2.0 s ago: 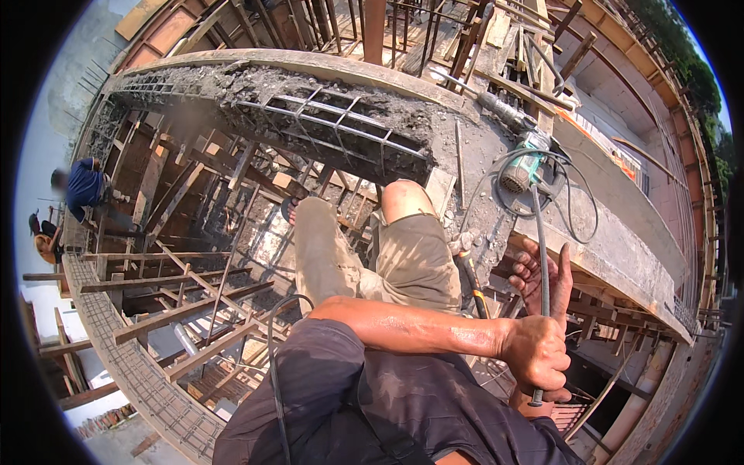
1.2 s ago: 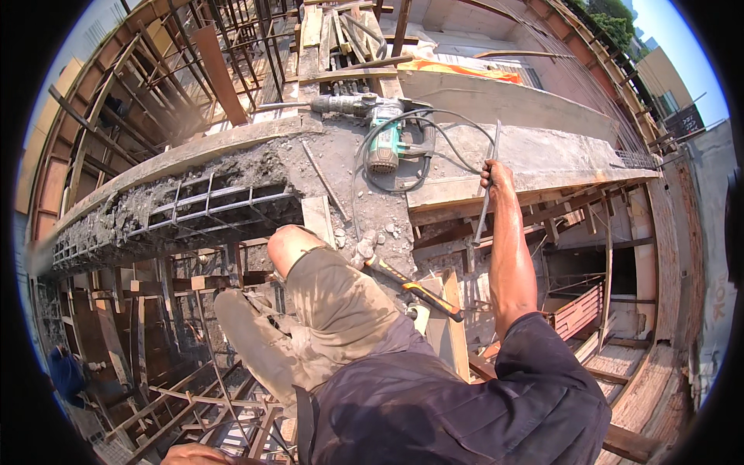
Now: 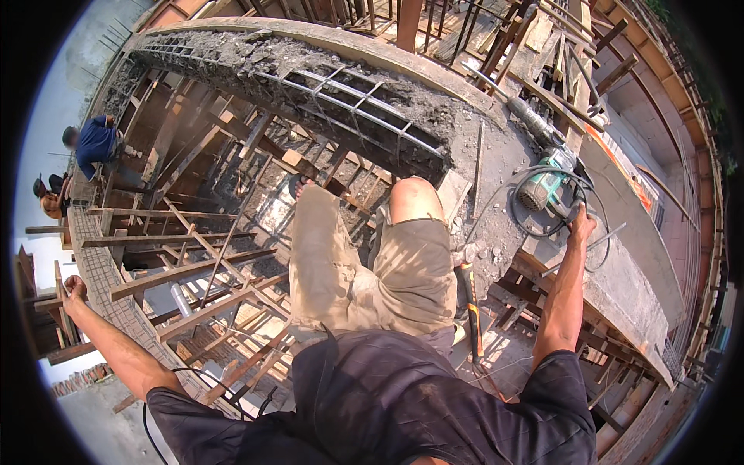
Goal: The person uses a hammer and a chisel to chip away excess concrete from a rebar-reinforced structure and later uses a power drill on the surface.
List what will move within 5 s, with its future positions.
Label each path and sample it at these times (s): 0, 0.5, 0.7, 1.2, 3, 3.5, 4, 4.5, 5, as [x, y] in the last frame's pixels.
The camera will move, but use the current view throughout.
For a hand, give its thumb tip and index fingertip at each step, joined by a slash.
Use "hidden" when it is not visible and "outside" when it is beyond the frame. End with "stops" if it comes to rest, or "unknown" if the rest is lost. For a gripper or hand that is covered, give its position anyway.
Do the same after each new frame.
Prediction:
green and grey power drill: [549, 172] [552, 176] [557, 170] [509, 151] [506, 167] [511, 166] [499, 179] [495, 172] [481, 175]
left hand: [58, 291]/[62, 296] [125, 346]/[131, 347] [153, 323]/[157, 326] [228, 183]/[232, 182] [514, 235]/[508, 202] [529, 217]/[505, 177] [432, 236]/[433, 216] [364, 225]/[365, 212] [352, 234]/[354, 222]
right hand: [580, 201]/[579, 210] [578, 194]/[576, 196] [586, 194]/[585, 194] [523, 160]/[531, 160] [494, 201]/[503, 196] [484, 324]/[491, 305] [516, 177]/[519, 180] [521, 169]/[524, 175] [521, 168]/[524, 174]

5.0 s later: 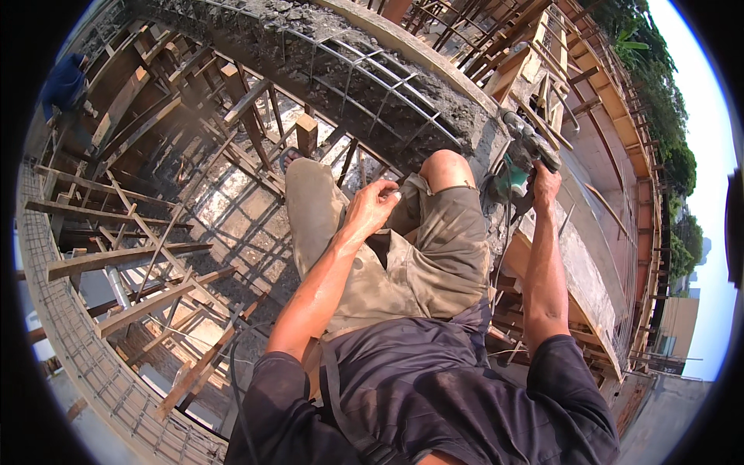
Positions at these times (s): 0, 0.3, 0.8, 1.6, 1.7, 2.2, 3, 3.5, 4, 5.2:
green and grey power drill: [521, 157] [523, 155] [528, 151] [530, 138] [530, 140] [554, 177] [690, 205] [448, 189] [427, 180] [437, 157]
left hand: [397, 196]/[393, 187] [395, 196]/[389, 187] [383, 188]/[376, 173] [381, 197]/[376, 186] [384, 198]/[379, 187] [389, 202]/[386, 194] [627, 280]/[591, 197] [393, 218]/[423, 209] [393, 213]/[415, 206] [401, 188]/[418, 184]
right hand: [536, 160]/[536, 165] [535, 158]/[535, 164] [531, 158]/[533, 161] [527, 154]/[528, 151] [530, 155]/[530, 151] [579, 184]/[578, 185] unknown

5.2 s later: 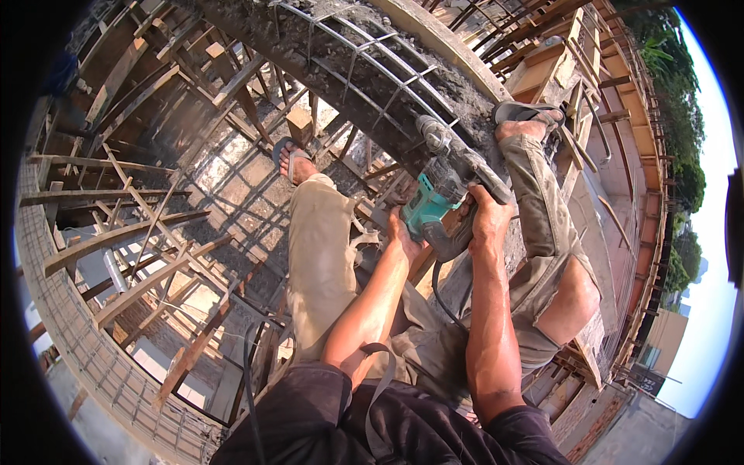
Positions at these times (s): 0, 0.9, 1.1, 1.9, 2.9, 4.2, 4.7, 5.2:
green and grey power drill: [448, 180] [407, 200] [428, 201] [420, 162] [424, 200] [436, 215] [454, 267] [457, 270]
left hand: [403, 203]/[422, 201] [390, 222]/[412, 214] [389, 226]/[410, 222] [381, 185]/[398, 186] [376, 218]/[388, 222] [388, 227]/[407, 224] [395, 268]/[409, 267] [397, 271]/[415, 276]
right hand: [473, 185]/[473, 187] [402, 226]/[410, 218] [425, 242]/[426, 247] [443, 164]/[443, 170] [420, 230]/[422, 231] [440, 238]/[445, 229] [459, 326]/[466, 326] [456, 329]/[465, 321]

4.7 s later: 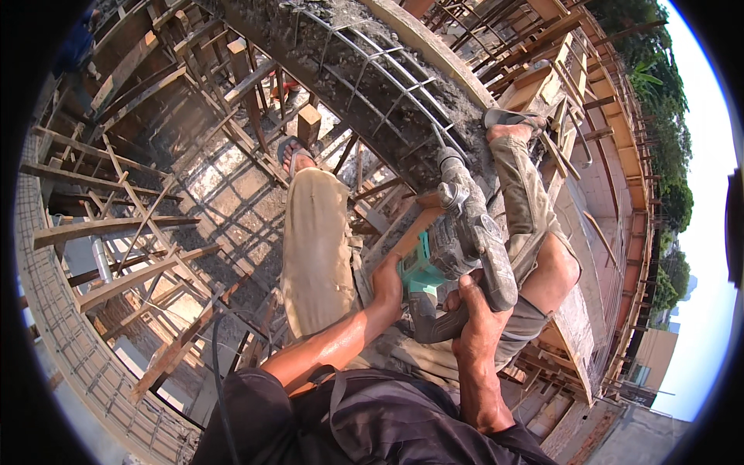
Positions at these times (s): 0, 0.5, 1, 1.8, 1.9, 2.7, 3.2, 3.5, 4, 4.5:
green and grey power drill: [453, 242] [456, 245] [470, 227] [437, 167] [439, 168] [438, 226] [435, 173] [454, 169] stops
left hand: [395, 253]/[407, 255] [397, 255]/[413, 263] [402, 241]/[411, 248] [398, 208]/[414, 208] [399, 198]/[415, 199] [397, 245]/[420, 247] [431, 196]/[454, 199] [437, 187]/[463, 193] [431, 187]/[452, 195] [425, 186]/[446, 192]
right hand: [465, 279]/[471, 281] [462, 284]/[468, 279] [485, 253]/[490, 249] [429, 183]/[434, 179] [427, 173]/[433, 169] [447, 242]/[448, 239] [429, 147]/[436, 152] [456, 130]/[460, 136] [470, 130]/[474, 132] [462, 128]/[464, 135]

